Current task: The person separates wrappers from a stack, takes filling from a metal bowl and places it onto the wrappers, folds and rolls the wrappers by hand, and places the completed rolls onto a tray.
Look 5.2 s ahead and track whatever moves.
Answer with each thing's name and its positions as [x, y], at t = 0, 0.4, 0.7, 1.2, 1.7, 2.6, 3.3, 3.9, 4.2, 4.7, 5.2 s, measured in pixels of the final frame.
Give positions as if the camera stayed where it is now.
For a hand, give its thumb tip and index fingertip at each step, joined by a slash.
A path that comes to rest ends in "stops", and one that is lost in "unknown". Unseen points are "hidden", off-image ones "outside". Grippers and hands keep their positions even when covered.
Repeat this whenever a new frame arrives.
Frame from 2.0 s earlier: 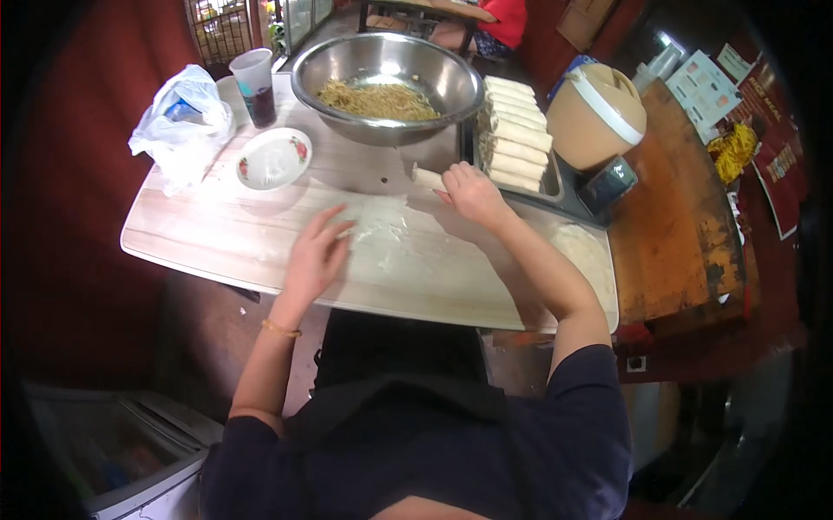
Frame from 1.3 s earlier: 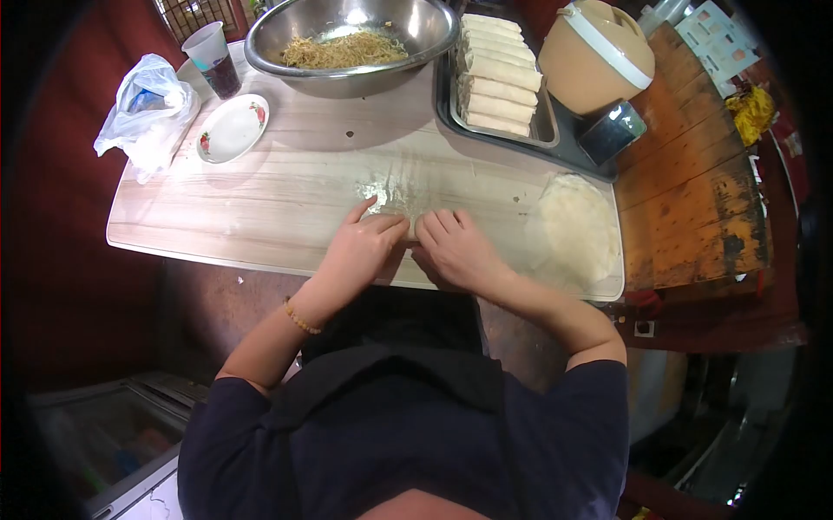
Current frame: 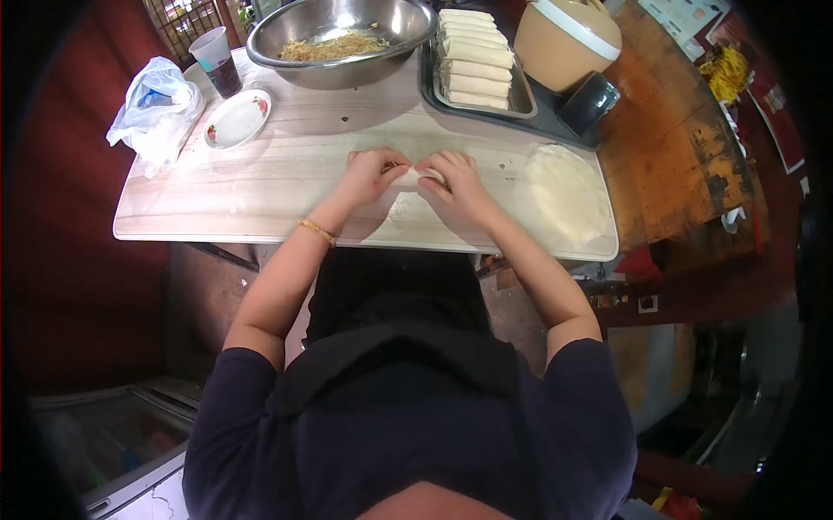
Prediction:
rolled spring roll: [411, 179] [412, 209] [411, 186] [392, 162] [486, 150] [513, 104] stops
thin round wrapper: [566, 195] [566, 195] [566, 195] [566, 195] [566, 195] [566, 195] [566, 192] [440, 185] [380, 146] [385, 140] [385, 140]
left hand: [405, 165]/[406, 159] [406, 195]/[404, 191] [395, 190]/[400, 166] [386, 150]/[387, 119] [374, 108]/[370, 89] [364, 108]/[366, 96] [428, 145]/[434, 134] [410, 146]/[414, 141] [345, 117]/[352, 110] [338, 169]/[353, 142] [439, 174]/[452, 164]
right hand: [424, 179]/[424, 167] [427, 203]/[425, 193] [426, 163]/[426, 162] [409, 172]/[408, 157] [496, 153]/[492, 135] [516, 94]/[516, 91] [523, 209]/[533, 206] [495, 163]/[488, 164] [436, 139]/[435, 140] [455, 138]/[450, 119] [550, 206]/[563, 198]

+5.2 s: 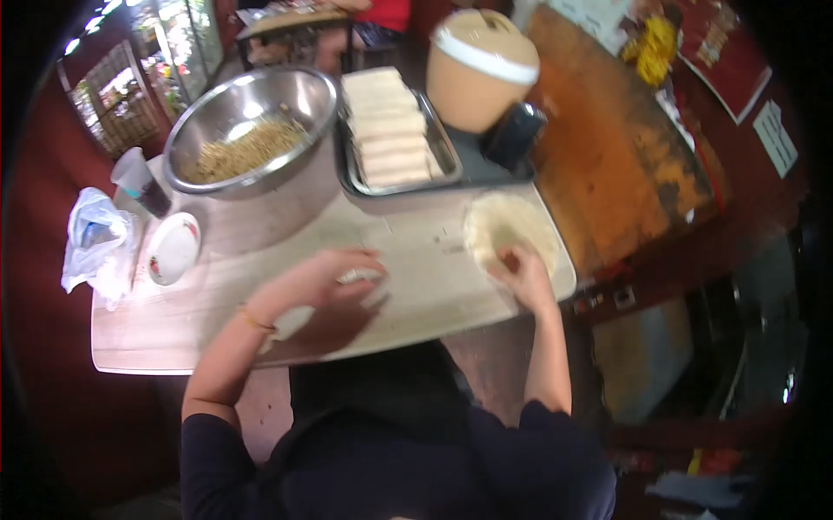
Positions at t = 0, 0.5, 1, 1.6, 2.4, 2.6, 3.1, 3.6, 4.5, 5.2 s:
thin round wrapper: [508, 234] [510, 232] [512, 234] [512, 237] [511, 239] [508, 237] [530, 210] [549, 157] [292, 260] [326, 286]
left hand: [368, 285]/[380, 268] [455, 290]/[466, 281] [472, 278]/[484, 262] [478, 277]/[491, 258] [482, 271]/[496, 255] [479, 272]/[494, 254] [479, 269]/[489, 252] [480, 244]/[479, 203] [242, 236]/[250, 233] [273, 302]/[269, 290]
right hand: [493, 268]/[505, 255] [495, 253]/[499, 247] [501, 269]/[507, 252] [519, 262]/[519, 258] [529, 236]/[529, 238] [524, 235]/[526, 236] [556, 185]/[558, 182] [560, 123]/[559, 118] [348, 265]/[323, 239] [354, 265]/[356, 253]

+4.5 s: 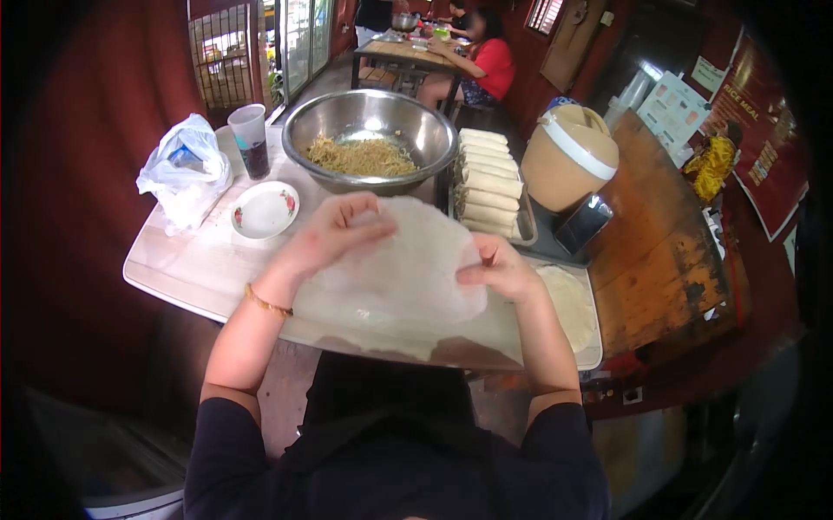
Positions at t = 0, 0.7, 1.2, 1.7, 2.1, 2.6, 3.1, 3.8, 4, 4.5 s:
thin round wrapper: [401, 260] [396, 298] [369, 290] stops
left hand: [391, 220]/[391, 221] [354, 291]/[350, 281] [353, 229]/[344, 232] [367, 217]/[356, 223] [368, 218]/[358, 227] [363, 215]/[358, 219] [355, 215]/[354, 217] stops
right hand: [455, 278]/[441, 251] [433, 287]/[436, 279] [437, 227]/[450, 216] [376, 158]/[378, 126] [373, 163]/[371, 145] [385, 169]/[378, 155] [380, 181]/[372, 166] stops

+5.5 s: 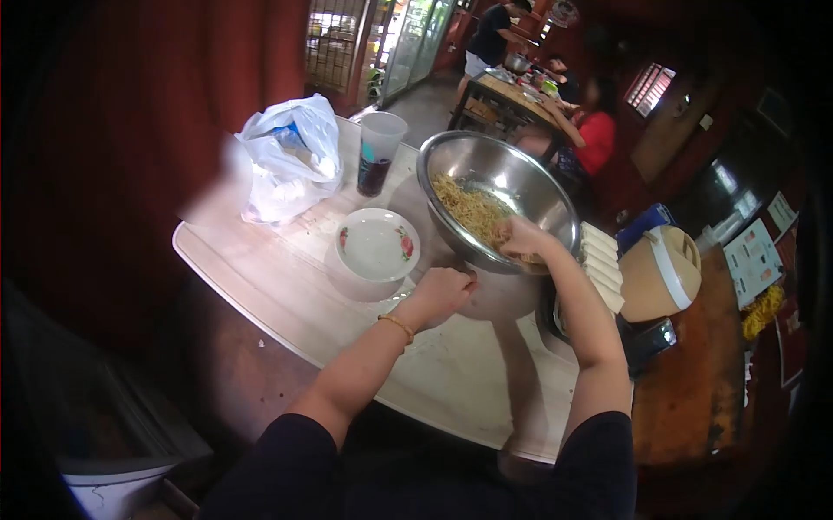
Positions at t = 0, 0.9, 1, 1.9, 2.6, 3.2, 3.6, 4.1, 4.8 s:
handful of shredded vegetable filling: hidden [495, 233] [494, 234] [508, 221] [549, 261] [491, 346] [488, 345] [492, 348] [495, 348]
left hand: [473, 284]/[465, 285] [477, 284]/[468, 285] [477, 285]/[469, 285] [476, 285]/[466, 285] [472, 282]/[463, 277] [494, 368]/[505, 314] [487, 366]/[494, 324] [491, 359]/[505, 323] [501, 371]/[512, 329]
right hand: [502, 250]/[495, 234] [499, 249]/[486, 221] [496, 255]/[484, 227] [507, 230]/[501, 207] [554, 272]/[544, 245] [498, 360]/[490, 337] [503, 357]/[500, 345] [502, 364]/[507, 338] [510, 363]/[515, 346]

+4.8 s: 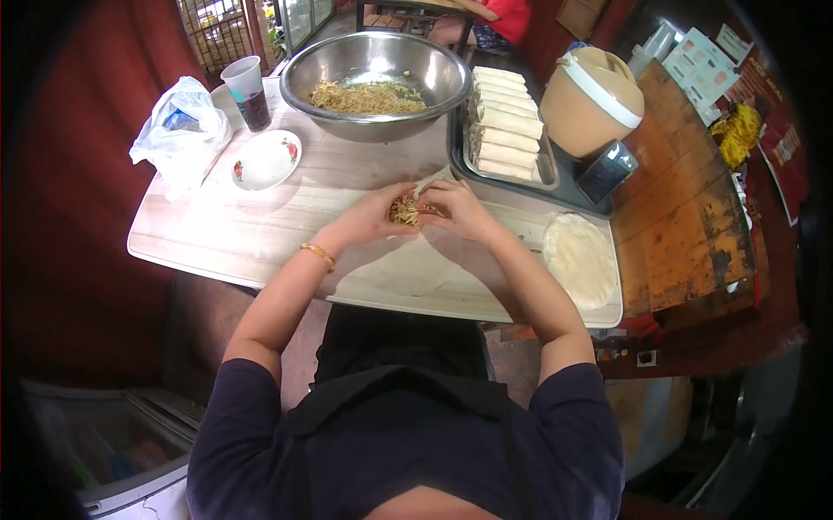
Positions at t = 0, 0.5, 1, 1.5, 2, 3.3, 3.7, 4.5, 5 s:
thin round wrapper: hidden hidden hidden [401, 199] [400, 198] [400, 187] [401, 183] [403, 176] [402, 170]
thin round wrapper: [405, 250] [405, 250] [405, 250] [405, 250] [405, 250] [409, 248] [409, 249] [411, 228] [406, 210]
left hand: [413, 229]/[412, 185] [400, 229]/[401, 183] [402, 229]/[404, 193] [351, 178]/[343, 166] [355, 181]/[346, 177] [385, 225]/[383, 211] [381, 228]/[382, 217] [388, 222]/[387, 208] [388, 197]/[384, 174]
right hand: [423, 219]/[422, 200] [427, 228]/[423, 190] [417, 227]/[413, 198] [454, 190]/[462, 185] [448, 187]/[453, 182] [433, 222]/[424, 206] [432, 233]/[430, 216] [422, 218]/[422, 214] [408, 197]/[416, 183]

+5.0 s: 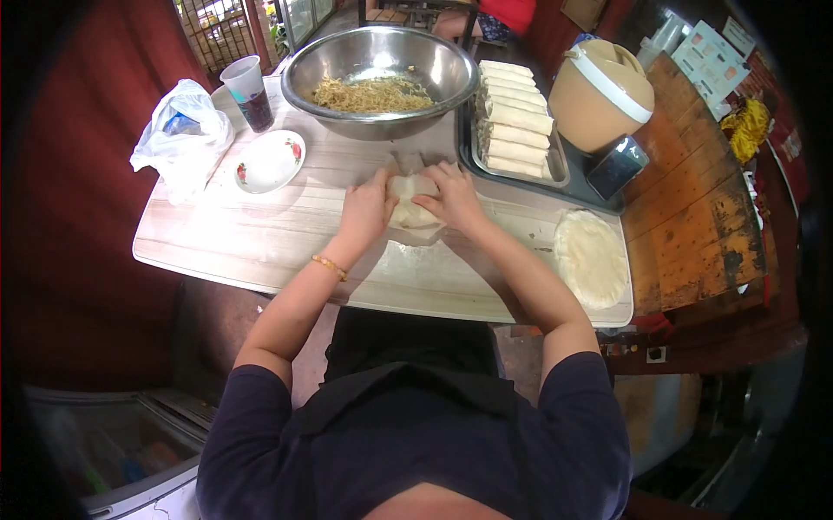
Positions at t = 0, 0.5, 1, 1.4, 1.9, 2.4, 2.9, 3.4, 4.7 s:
thin round wrapper: [414, 208] [408, 207] [412, 198] [411, 200] [407, 195] [414, 193] [412, 192] [410, 190] [409, 173]
left hand: [396, 197]/[391, 174] [402, 221]/[393, 186] [407, 207]/[405, 198] [402, 189]/[397, 190] [406, 212]/[410, 198] [415, 220]/[411, 196] [396, 196]/[402, 184] [399, 191]/[399, 176] [393, 178]/[388, 143]
right hand: [416, 197]/[424, 182] [418, 219]/[427, 200] [426, 207]/[425, 198] [414, 186]/[420, 184] [415, 191]/[419, 185] [423, 218]/[419, 194] [425, 200]/[415, 182] [427, 193]/[425, 178] [415, 185]/[418, 170]

